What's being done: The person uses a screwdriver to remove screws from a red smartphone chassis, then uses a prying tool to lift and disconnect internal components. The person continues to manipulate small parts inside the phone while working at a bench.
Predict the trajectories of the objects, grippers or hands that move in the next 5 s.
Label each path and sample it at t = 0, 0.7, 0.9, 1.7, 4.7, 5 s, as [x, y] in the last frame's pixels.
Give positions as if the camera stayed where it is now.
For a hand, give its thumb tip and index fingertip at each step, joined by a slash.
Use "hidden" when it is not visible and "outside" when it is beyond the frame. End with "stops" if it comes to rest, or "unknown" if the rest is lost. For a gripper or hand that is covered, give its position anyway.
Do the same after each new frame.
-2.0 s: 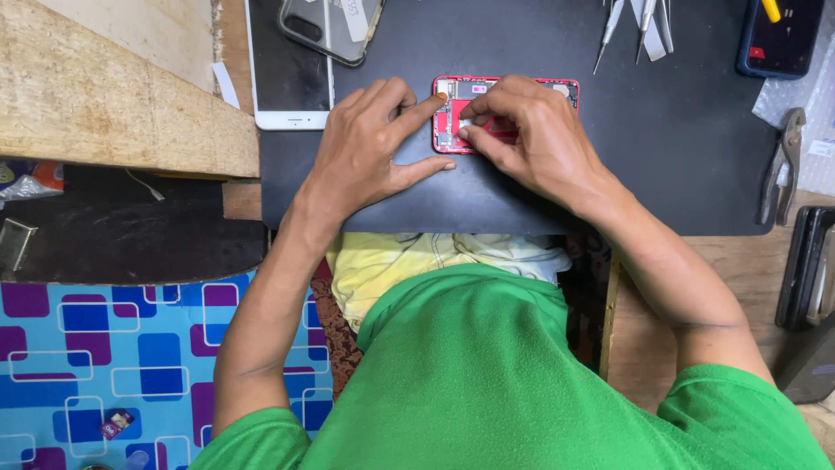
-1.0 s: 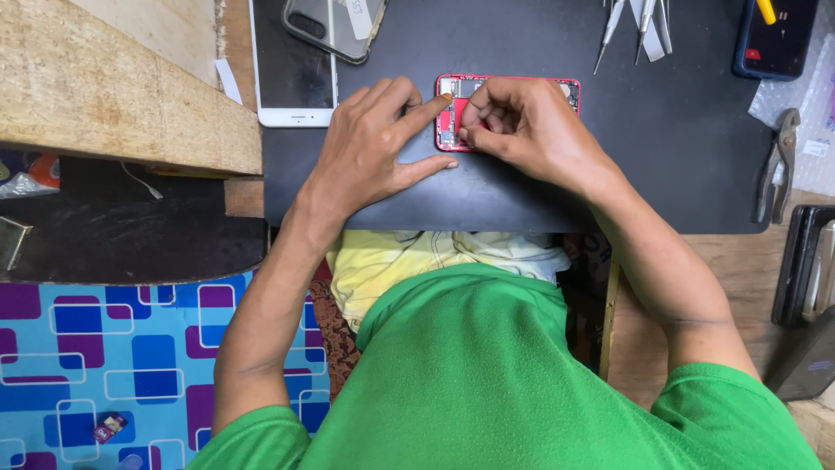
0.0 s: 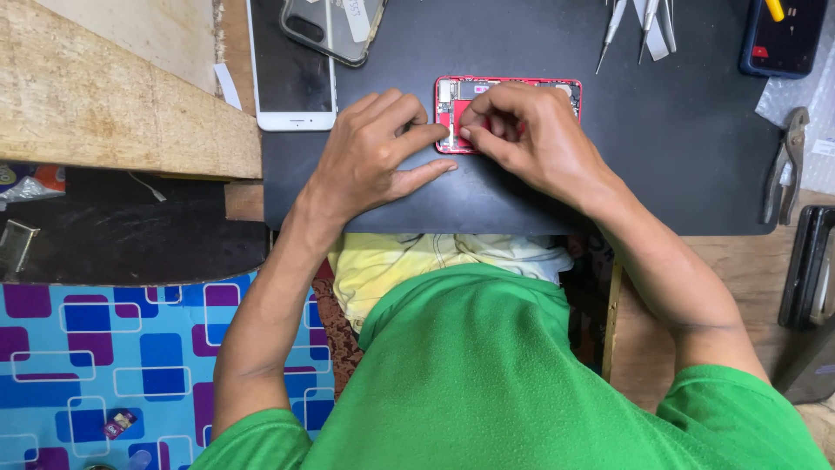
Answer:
slim silver screwdriver: [613, 26] [613, 26] [613, 26] [615, 8] [638, 18] [638, 18]
left hand: [461, 161]/[440, 132] [463, 165]/[452, 138] [465, 166]/[453, 137] [467, 169]/[457, 134] [460, 171]/[446, 136] [459, 171]/[447, 137]
right hand: [469, 129]/[468, 131] [470, 151]/[468, 149] [502, 123]/[499, 125] outside outside outside

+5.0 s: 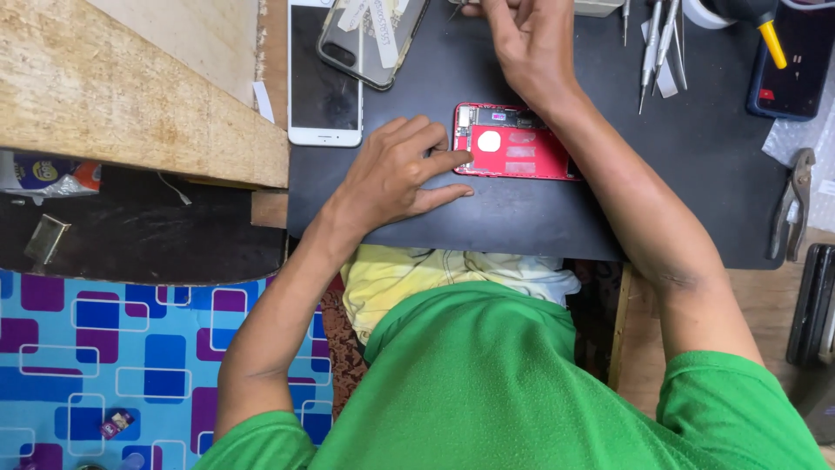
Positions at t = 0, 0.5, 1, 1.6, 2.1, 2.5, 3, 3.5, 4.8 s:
silver screwdriver with blue cap: [467, 4] [467, 3] [576, 30] [587, 38] [588, 38] [584, 43] [526, 112] [520, 117] [490, 129]
right hand: outside/[480, 3] outside [584, 22]/outside [593, 33]/[642, 4] [587, 37]/[637, 5] [589, 40]/[634, 18] [510, 127]/[558, 78] [505, 131]/[549, 86] [477, 136]/[497, 101]

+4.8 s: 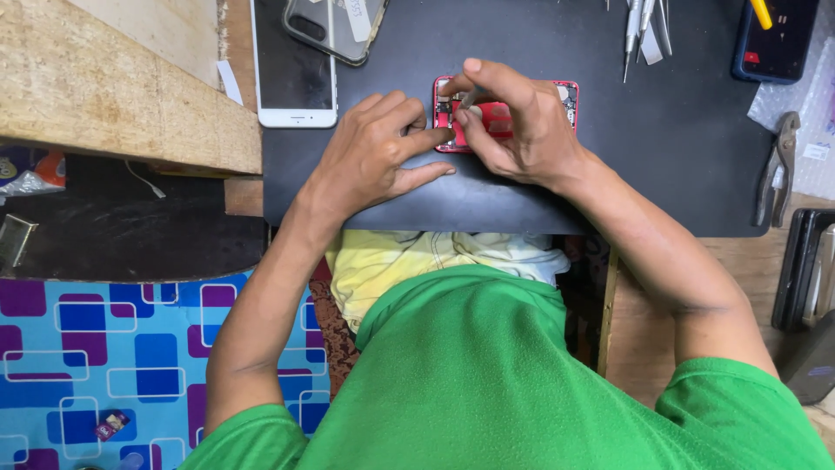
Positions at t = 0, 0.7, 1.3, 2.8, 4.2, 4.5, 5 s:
silver screwdriver with blue cap: [470, 101] [517, 18] outside [536, 55] [561, 14] [561, 13] [572, 30]
right hand: [457, 109]/[475, 68] [484, 41]/outside outside [511, 72]/[590, 11] [558, 11]/outside [560, 10]/outside [546, 42]/outside

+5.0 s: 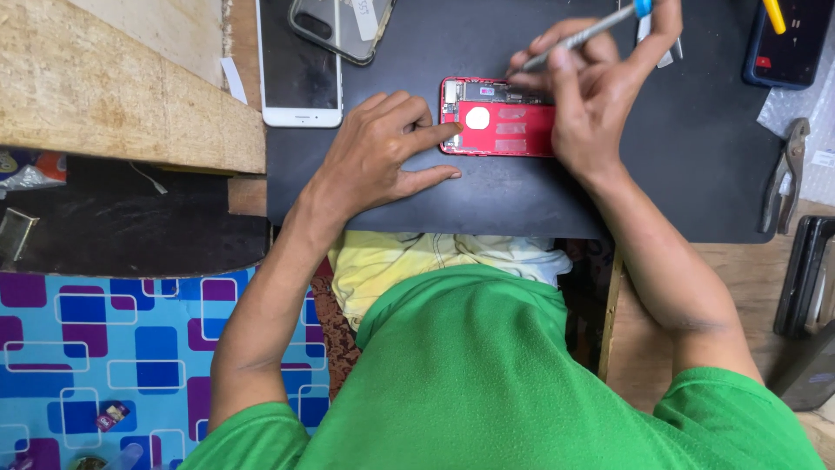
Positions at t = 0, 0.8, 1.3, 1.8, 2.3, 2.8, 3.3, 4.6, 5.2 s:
silver screwdriver with blue cap: [583, 35] [509, 109] [487, 117] [478, 120] [480, 124] [486, 121] [730, 25] [694, 21] [694, 52]
left hand: [463, 173]/[454, 132] [463, 173]/[452, 130] [463, 172]/[449, 132] [461, 173]/[451, 132] [461, 171]/[453, 133] [463, 172]/[453, 130] [468, 177]/[460, 139] [473, 174]/[470, 128] [522, 170]/[520, 101]
right hand: [556, 46]/outside [489, 124]/[534, 82] [476, 131]/[507, 86] [462, 133]/[486, 93] [460, 133]/[487, 99] [468, 130]/[501, 96] outside [690, 63]/[691, 30] [565, 133]/[560, 120]

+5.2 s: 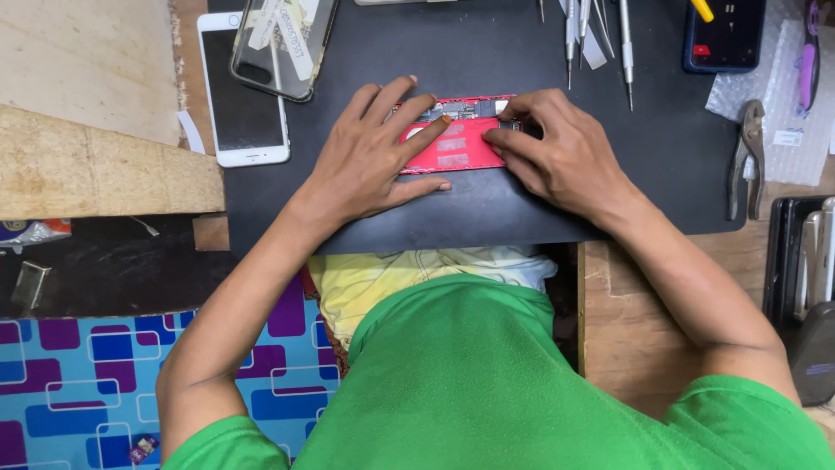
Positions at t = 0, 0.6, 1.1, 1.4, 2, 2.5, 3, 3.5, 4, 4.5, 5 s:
red smartphone chassis: [453, 134] [452, 136] [447, 138] [445, 137] [449, 136] [451, 136] [452, 139] [440, 142] stops
left hand: [456, 185]/[445, 121] [460, 177]/[444, 116] [461, 179]/[444, 119] [445, 166]/[433, 111] [445, 163]/[436, 110] [454, 175]/[438, 110] [456, 177]/[432, 120] [453, 167]/[418, 118] [437, 118]/[436, 96] [442, 122]/[439, 92] [440, 110]/[440, 96]
right hand: [497, 145]/[490, 133] [478, 141]/[466, 127] [466, 133]/[455, 112] [462, 135]/[454, 118] [484, 127]/[492, 111] [479, 118]/[481, 113] [476, 118]/[481, 113] [455, 114]/[457, 110] stops

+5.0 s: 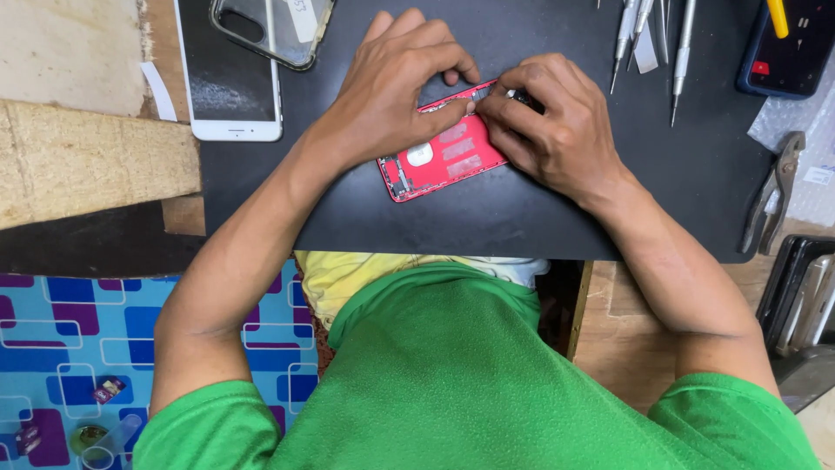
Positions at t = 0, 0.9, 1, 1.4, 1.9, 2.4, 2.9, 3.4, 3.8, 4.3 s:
left hand: [469, 103]/[473, 87] [467, 106]/[474, 81] [469, 106]/[475, 80] [469, 106]/[474, 80] [468, 107]/[474, 79] [463, 109]/[469, 69] stops

